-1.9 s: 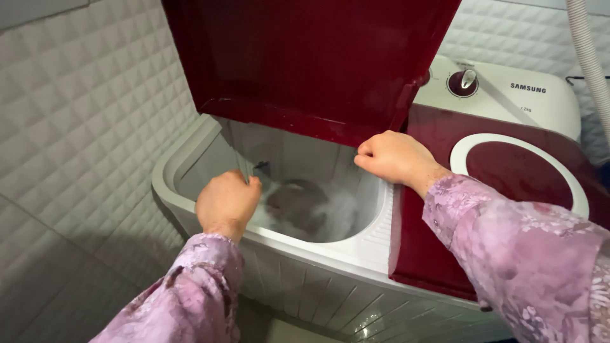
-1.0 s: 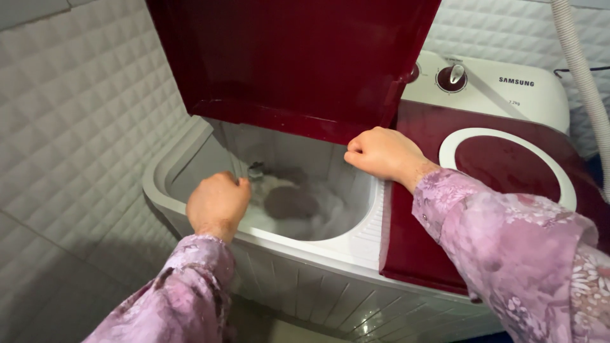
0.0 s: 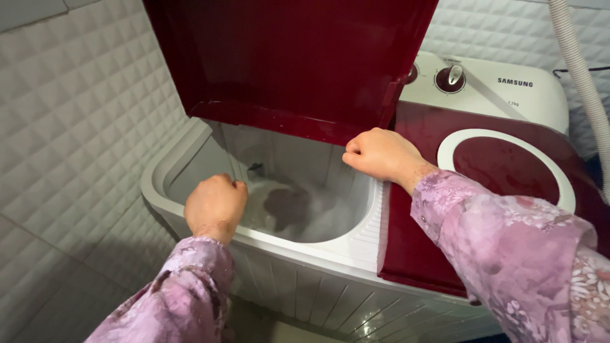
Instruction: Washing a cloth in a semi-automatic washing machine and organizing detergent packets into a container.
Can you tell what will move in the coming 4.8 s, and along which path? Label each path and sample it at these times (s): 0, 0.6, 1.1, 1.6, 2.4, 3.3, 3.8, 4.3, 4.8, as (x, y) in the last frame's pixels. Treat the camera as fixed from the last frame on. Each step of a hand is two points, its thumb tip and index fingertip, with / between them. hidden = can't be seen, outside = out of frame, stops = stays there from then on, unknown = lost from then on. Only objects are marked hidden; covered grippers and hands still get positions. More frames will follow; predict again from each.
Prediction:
left hand: (237, 182)/(230, 190) (236, 185)/(228, 191) (238, 183)/(230, 189) (237, 183)/(230, 191) (236, 183)/(229, 190) (236, 181)/(229, 187) (241, 185)/(231, 193) (234, 186)/(226, 197) (249, 187)/(237, 194)

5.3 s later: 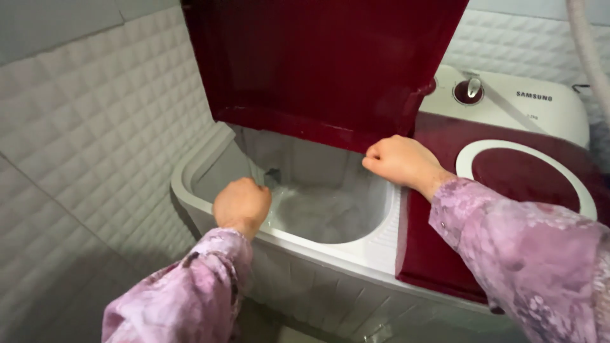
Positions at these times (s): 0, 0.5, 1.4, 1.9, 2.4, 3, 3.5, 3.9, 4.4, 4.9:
left hand: (262, 189)/(253, 197) (260, 191)/(252, 196) (262, 191)/(255, 197) (267, 192)/(261, 199) (276, 191)/(272, 197) (268, 183)/(265, 194) (267, 185)/(260, 196) stops

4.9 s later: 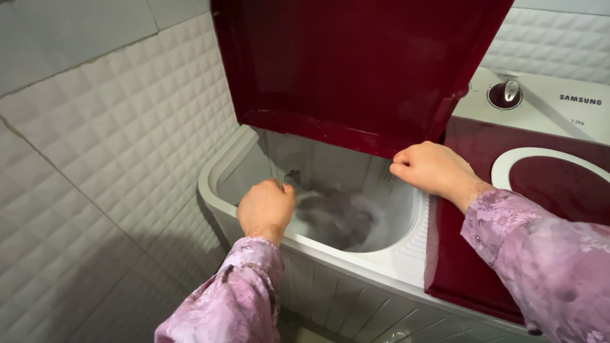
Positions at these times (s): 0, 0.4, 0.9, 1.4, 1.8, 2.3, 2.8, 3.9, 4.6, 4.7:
pale lavender ribbed cloth: (335, 219) (335, 219) (335, 219) (335, 219) (335, 219) (335, 219) (335, 219) (318, 172) (375, 58) (369, 64)
left hand: (286, 185)/(277, 194) (287, 185)/(277, 194) (288, 185)/(279, 194) (287, 188)/(278, 198) (290, 197)/(277, 204) (273, 188)/(262, 191) (272, 183)/(259, 192) (263, 179)/(257, 180) (318, 222)/(300, 167) (317, 201)/(301, 162)
right hand: (397, 168)/(409, 176) (396, 169)/(408, 176) (397, 169)/(407, 176) (399, 172)/(409, 180) (391, 180)/(403, 184) (347, 225)/(337, 215) (335, 238)/(322, 233) (312, 241)/(309, 235) (382, 11)/(367, 15) (379, 6)/(365, 11)

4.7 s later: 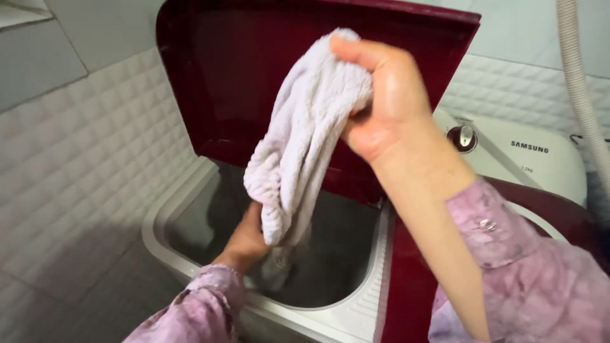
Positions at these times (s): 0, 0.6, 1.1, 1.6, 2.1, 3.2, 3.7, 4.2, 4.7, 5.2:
pale lavender ribbed cloth: (300, 143) (291, 268) (278, 245) (301, 243) (260, 285) stops
left hand: (284, 240)/(268, 196) (277, 241)/(279, 217) (274, 228)/(271, 210) (290, 221)/(302, 231) (286, 237)/(274, 227) (249, 224)/(241, 225) (244, 233)/(238, 233) (244, 233)/(237, 234) (247, 235)/(239, 238) (248, 233)/(242, 235)
right hand: (341, 47)/(326, 50) (326, 243)/(317, 227) (291, 249)/(295, 225) (307, 215)/(301, 223) (314, 237)/(307, 226) (345, 190)/(370, 191) (341, 198)/(362, 199) (339, 200)/(368, 201) (340, 205)/(372, 205) (343, 205)/(376, 204)

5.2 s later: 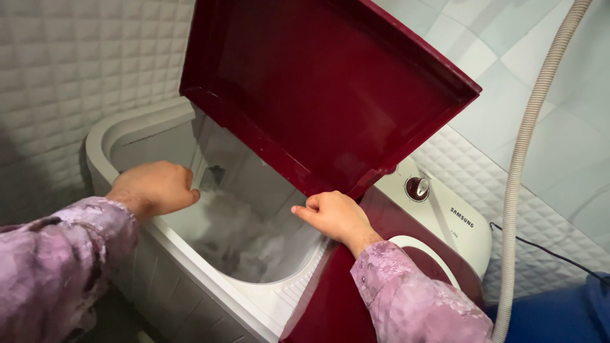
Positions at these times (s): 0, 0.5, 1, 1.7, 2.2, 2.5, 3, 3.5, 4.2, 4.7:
left hand: (193, 195)/(183, 193) (189, 191)/(178, 190) (183, 182)/(165, 184) (183, 184)/(166, 187) (183, 186)/(164, 188) (182, 188)/(163, 189) (178, 191)/(161, 191) stops
right hand: (295, 210)/(323, 223) (296, 205)/(319, 219) (289, 211)/(304, 224) (291, 220)/(309, 233) (298, 224)/(301, 230) stops

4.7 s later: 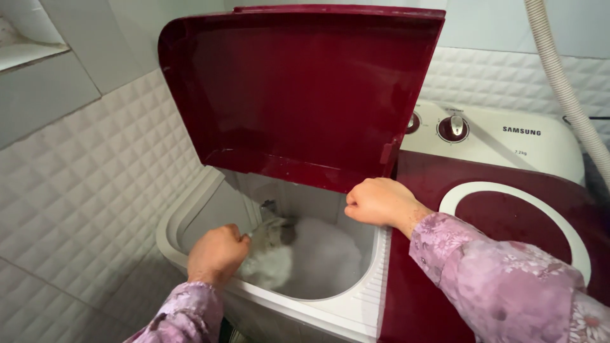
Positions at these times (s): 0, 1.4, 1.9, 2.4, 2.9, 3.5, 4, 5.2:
left hand: (247, 236)/(237, 241) (245, 229)/(236, 239) (245, 225)/(235, 231) (251, 226)/(240, 230) (249, 230)/(238, 233) (250, 233)/(238, 236) (248, 233)/(240, 237) (210, 198)/(200, 201)
right hand: (355, 211)/(362, 214) (352, 209)/(364, 213) (356, 200)/(369, 201) (360, 244)/(382, 243) (357, 238)/(376, 240) (357, 235)/(374, 237) (357, 238)/(375, 241) (300, 245)/(305, 234)

